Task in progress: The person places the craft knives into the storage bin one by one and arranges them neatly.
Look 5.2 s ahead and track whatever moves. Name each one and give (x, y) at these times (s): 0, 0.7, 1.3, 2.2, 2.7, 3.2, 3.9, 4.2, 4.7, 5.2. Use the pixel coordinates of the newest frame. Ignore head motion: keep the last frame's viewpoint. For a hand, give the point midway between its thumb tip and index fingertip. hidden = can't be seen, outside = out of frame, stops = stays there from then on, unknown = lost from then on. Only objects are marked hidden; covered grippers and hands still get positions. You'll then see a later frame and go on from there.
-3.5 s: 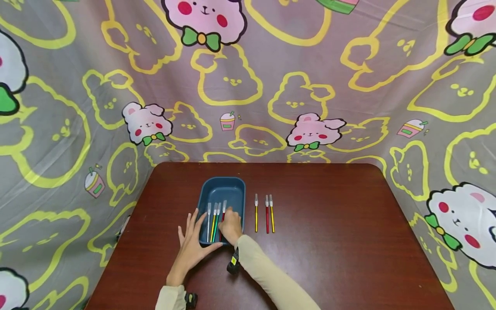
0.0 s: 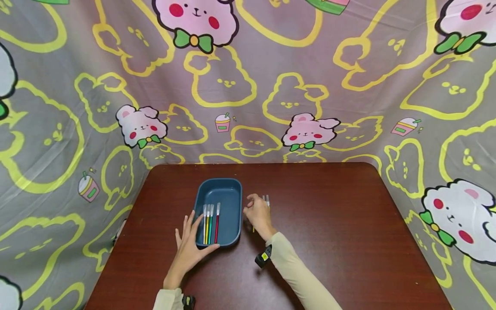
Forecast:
gold craft knife: (269, 213) (269, 213) (269, 213) (269, 215) (269, 214) (270, 213) (261, 208) (253, 206) (240, 205) (228, 211)
right hand: (247, 204) (261, 207) (269, 209) (268, 212) (266, 214) (267, 212) (259, 206) (252, 205) (239, 204) (227, 208)

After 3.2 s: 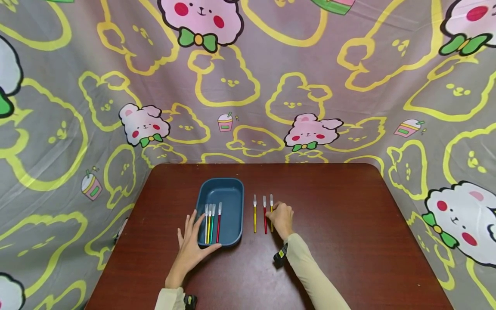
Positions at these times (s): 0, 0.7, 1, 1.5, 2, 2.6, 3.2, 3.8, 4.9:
gold craft knife: (272, 213) (263, 208) (255, 206) (243, 205) (230, 210) (223, 214) (219, 217) (219, 223) (218, 225)
right hand: (269, 212) (261, 206) (254, 205) (242, 203) (229, 208) (224, 211) (220, 215) (217, 223) (217, 221)

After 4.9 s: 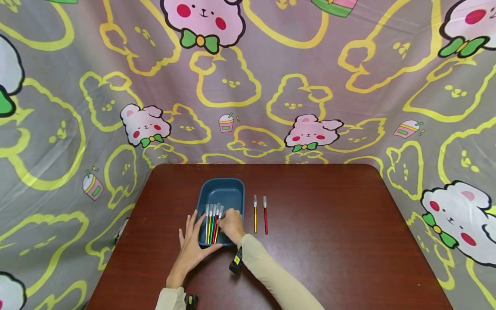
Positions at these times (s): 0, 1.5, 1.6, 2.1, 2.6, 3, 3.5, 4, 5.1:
right hand: (218, 221) (237, 207) (239, 207) (247, 207) (256, 210) (262, 211) stops

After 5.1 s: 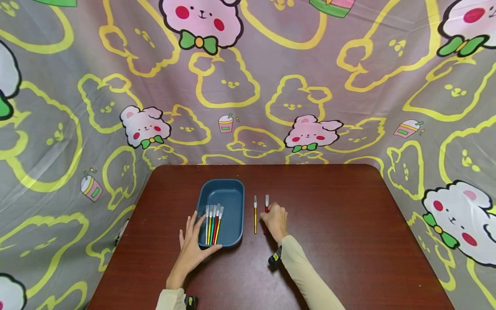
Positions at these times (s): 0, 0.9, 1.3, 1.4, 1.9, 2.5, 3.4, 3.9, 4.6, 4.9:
red craft knife: (267, 214) (254, 208) (245, 207) (243, 206) (233, 210) (225, 215) (223, 221) (221, 224) stops
right hand: (265, 214) (253, 208) (245, 205) (242, 205) (232, 209) (225, 213) (224, 219) (223, 221) (221, 222) (223, 217)

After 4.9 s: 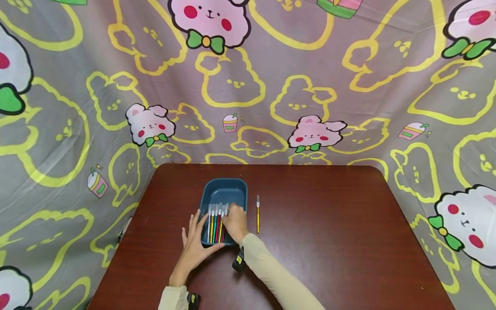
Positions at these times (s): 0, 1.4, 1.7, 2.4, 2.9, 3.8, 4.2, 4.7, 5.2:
right hand: (226, 216) (248, 209) (252, 208) (259, 212) (258, 214) (258, 215) (258, 214) (257, 214) (256, 210)

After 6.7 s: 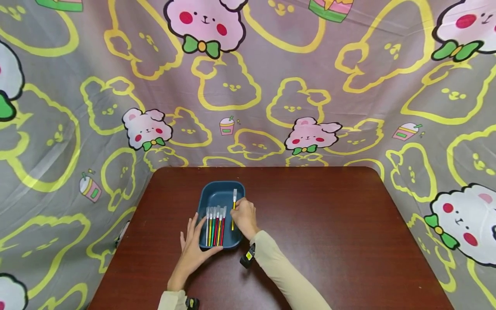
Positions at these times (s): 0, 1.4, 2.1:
gold craft knife: (233, 210) (226, 224) hidden
right hand: (233, 209) (226, 222) unknown

